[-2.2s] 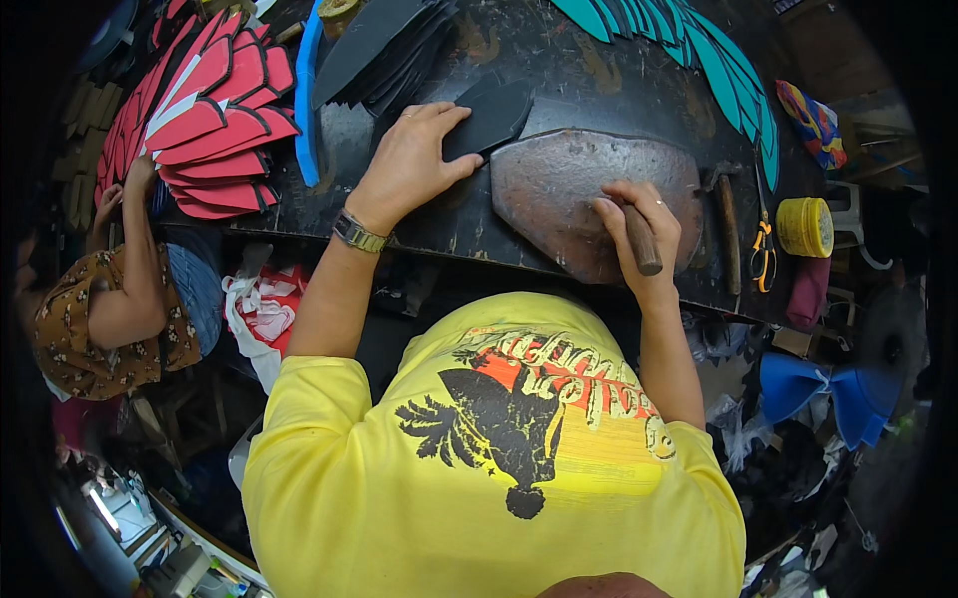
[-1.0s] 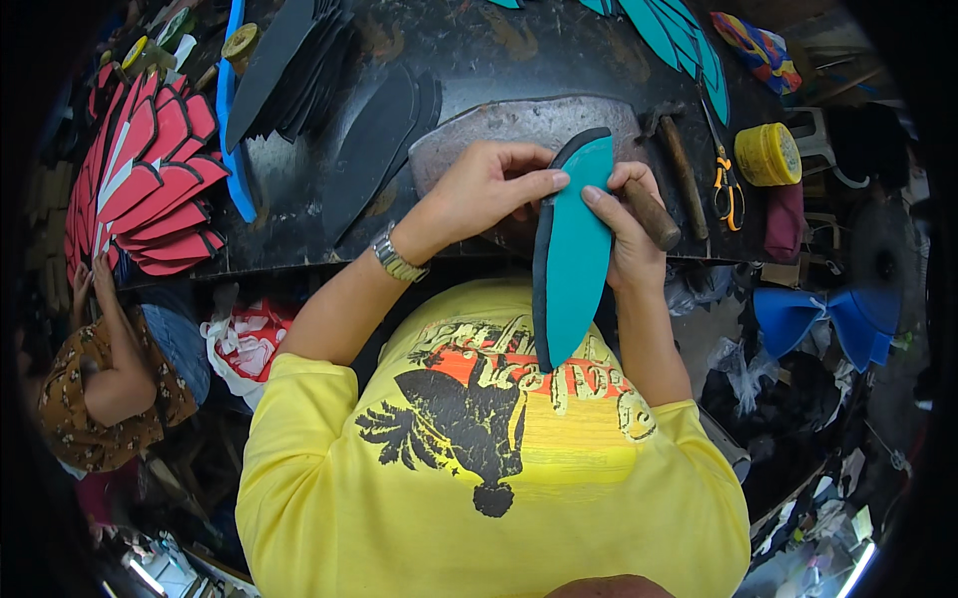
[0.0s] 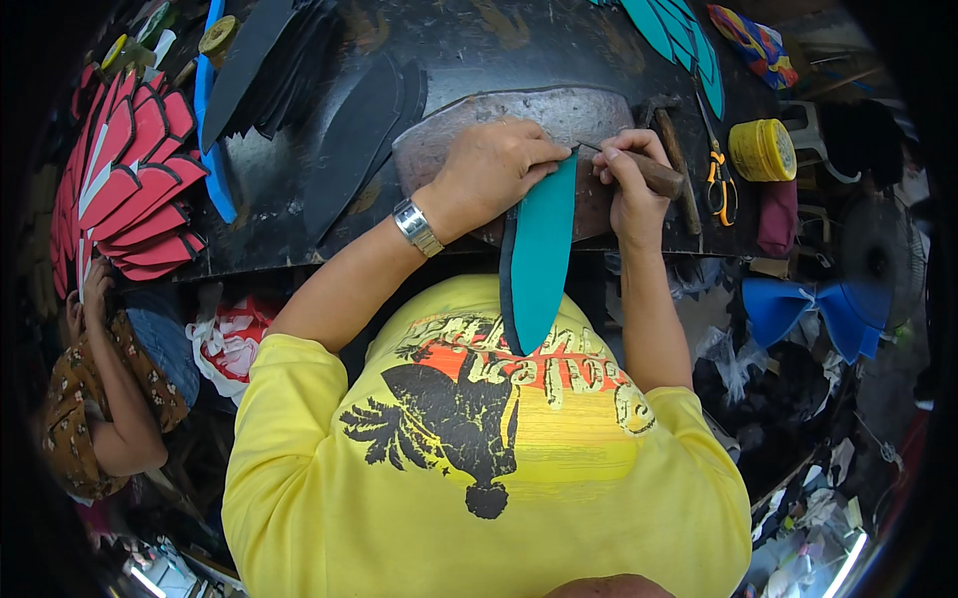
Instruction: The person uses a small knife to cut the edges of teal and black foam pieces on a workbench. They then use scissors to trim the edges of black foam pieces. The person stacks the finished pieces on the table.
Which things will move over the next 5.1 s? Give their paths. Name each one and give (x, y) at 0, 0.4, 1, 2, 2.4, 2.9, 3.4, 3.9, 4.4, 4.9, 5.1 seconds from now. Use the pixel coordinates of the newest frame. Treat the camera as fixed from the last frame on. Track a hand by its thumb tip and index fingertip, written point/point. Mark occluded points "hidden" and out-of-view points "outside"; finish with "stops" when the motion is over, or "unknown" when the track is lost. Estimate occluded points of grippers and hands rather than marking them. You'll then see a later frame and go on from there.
wooden-handled awl: (650, 173) (651, 182) (648, 182) (640, 181) (632, 183) (624, 187) (623, 189) (622, 192) (623, 194) (621, 198) (632, 193)
left hand: (546, 168)/(565, 151) (546, 173)/(565, 158) (549, 169)/(567, 155) (543, 174)/(555, 157) (543, 173)/(553, 157) (542, 173)/(552, 154) (534, 176)/(545, 159) (537, 176)/(545, 158) (536, 188)/(536, 172) stops
right hand: (609, 152)/(611, 150) (607, 163)/(609, 162) (602, 158)/(606, 159) (592, 159)/(599, 161) (586, 160)/(593, 162) (576, 162)/(586, 161) (576, 164)/(584, 164) stops

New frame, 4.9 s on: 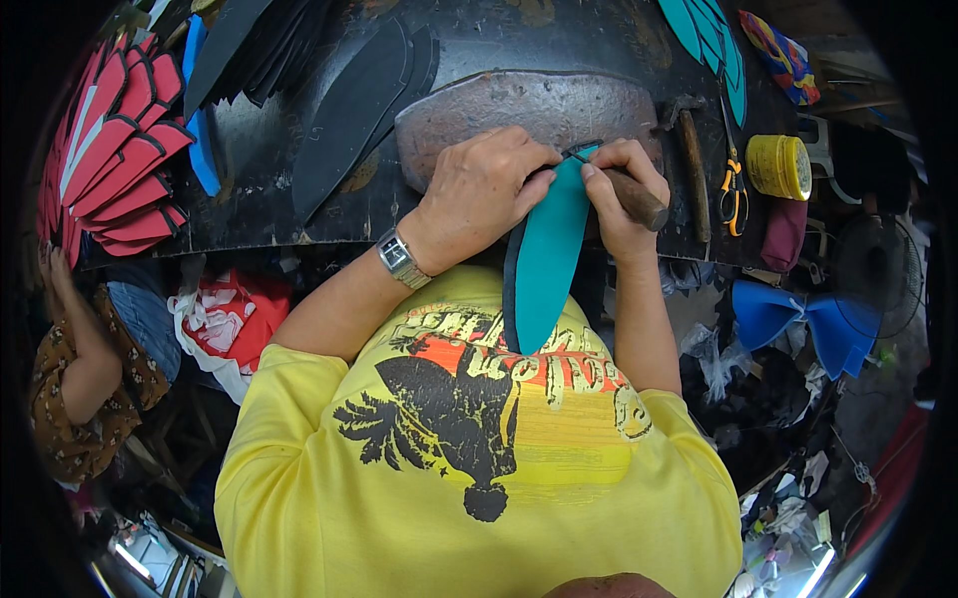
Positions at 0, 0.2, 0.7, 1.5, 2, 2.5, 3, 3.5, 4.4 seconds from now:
left hand: (548, 177)/(553, 159) (549, 178)/(554, 160) (549, 175)/(553, 156) (547, 178)/(547, 159) (548, 178)/(551, 161) (544, 181)/(547, 164) (542, 187)/(537, 172) (542, 192)/(538, 181) (533, 202)/(536, 188)
right hand: (584, 168)/(594, 166) (591, 164)/(600, 163) (586, 166)/(595, 165) (579, 167)/(591, 167) (586, 166)/(597, 167) (589, 166)/(597, 167) (574, 172)/(585, 173) (581, 174)/(590, 174) (575, 187)/(584, 187)

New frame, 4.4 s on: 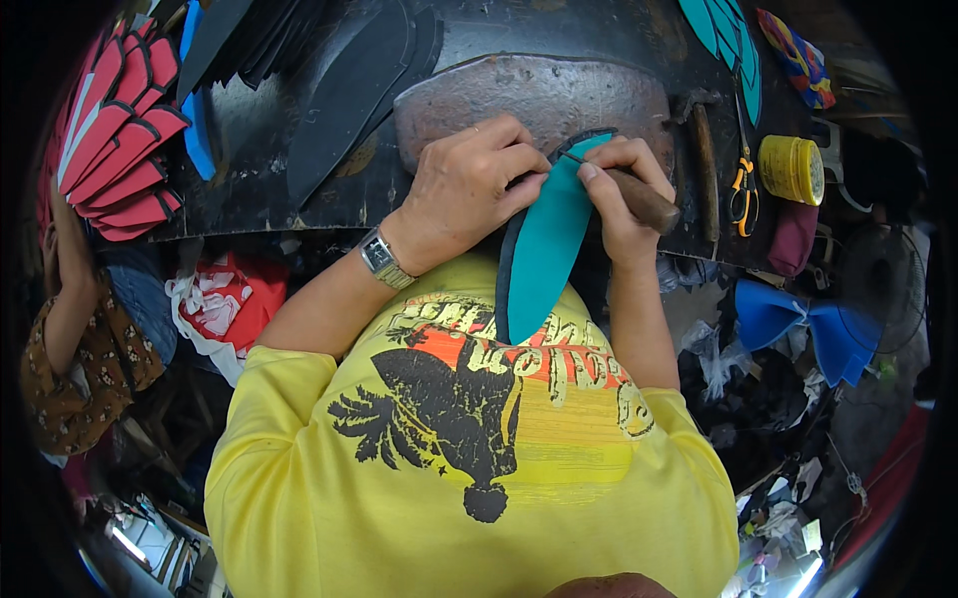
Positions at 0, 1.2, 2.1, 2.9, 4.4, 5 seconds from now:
wooden-handled awl: (645, 202) (710, 172) (691, 218) (745, 236) (725, 241) (633, 257)
wooden-handled hammer: (707, 158) (703, 138) (664, 148) (746, 158) (726, 153) (631, 197)
teal and black foam piece: (548, 238) (567, 194) (568, 182) (577, 160) (523, 126) (524, 126)
left hand: (537, 181)/(541, 166) (569, 278)/(594, 238) (554, 260)/(574, 236) (538, 211)/(587, 188) (527, 140)/(527, 102) (524, 141)/(527, 101)
right hand: (582, 167)/(591, 168) (694, 158)/(715, 149) (653, 186)/(673, 144) (708, 192)/(740, 151) (690, 190)/(720, 148) (607, 229)/(627, 182)

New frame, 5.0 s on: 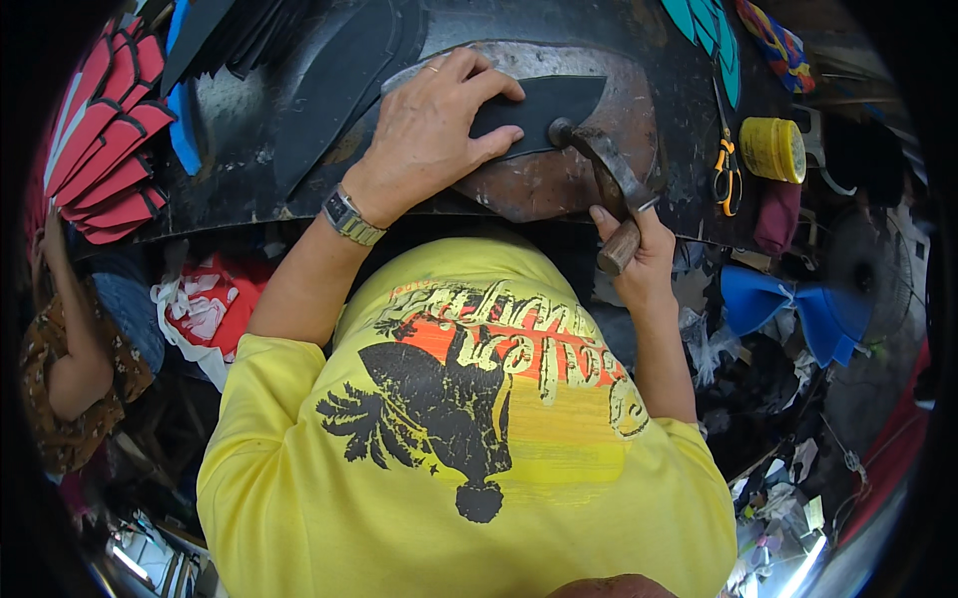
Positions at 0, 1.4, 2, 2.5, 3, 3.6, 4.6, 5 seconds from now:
wooden-handled awl: (621, 244) (587, 123) (612, 118) (609, 119) (611, 118) (636, 129) (632, 239) (613, 187)
wooden-handled hammer: (617, 182) (692, 156) stops
teal and black foam piece: (509, 117) (518, 114) outside outside (198, 10) stops
teal and black foam piece: (334, 93) (334, 93) (334, 93) (334, 93) (334, 93) (353, 67) (530, 221) (528, 224)
left hand: (509, 132)/(512, 92) (514, 135)/(527, 106) outside (249, 26)/outside (347, 27)/outside (365, 53)/(362, 25) (527, 149)/(527, 125) (519, 138)/(531, 103)
right hand: (593, 217)/(612, 170) (580, 98)/(594, 75) (591, 91)/(609, 69) (591, 93)/(609, 69) (591, 93)/(609, 70) (603, 91)/(622, 68) (577, 203)/(591, 201) (561, 157)/(573, 154)

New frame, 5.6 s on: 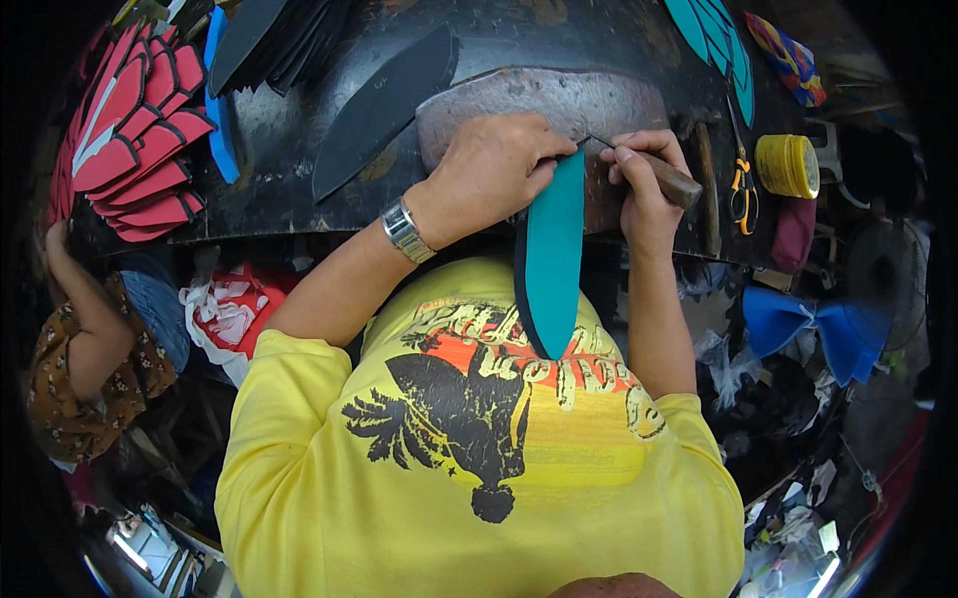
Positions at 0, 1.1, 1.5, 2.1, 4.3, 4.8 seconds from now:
wooden-handled awl: (668, 179) (658, 194) (662, 199) (654, 202) (641, 206) (639, 206)
right hand: (621, 151)/(622, 149) (611, 161)/(617, 162) (611, 168)/(620, 169) (606, 169)/(614, 170) (592, 175)/(600, 169) (588, 176)/(597, 169)

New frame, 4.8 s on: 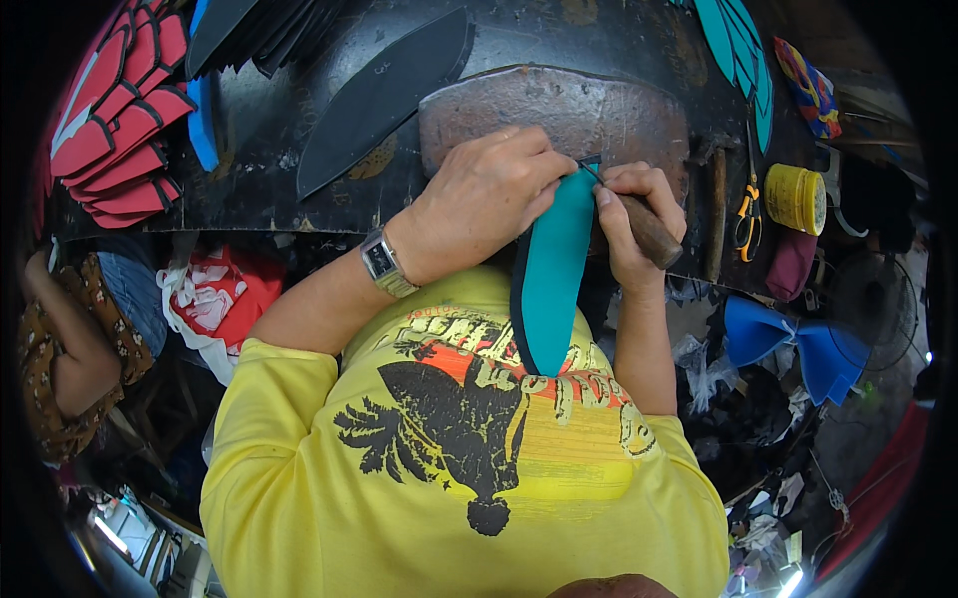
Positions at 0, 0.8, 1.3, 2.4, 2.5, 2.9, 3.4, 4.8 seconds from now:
left hand: (551, 186)/(567, 164) (547, 191)/(563, 172) (549, 186)/(561, 168) (548, 194)/(557, 178) (548, 194)/(557, 178) (549, 192)/(555, 176) (542, 204)/(550, 183) (547, 194)/(553, 178)

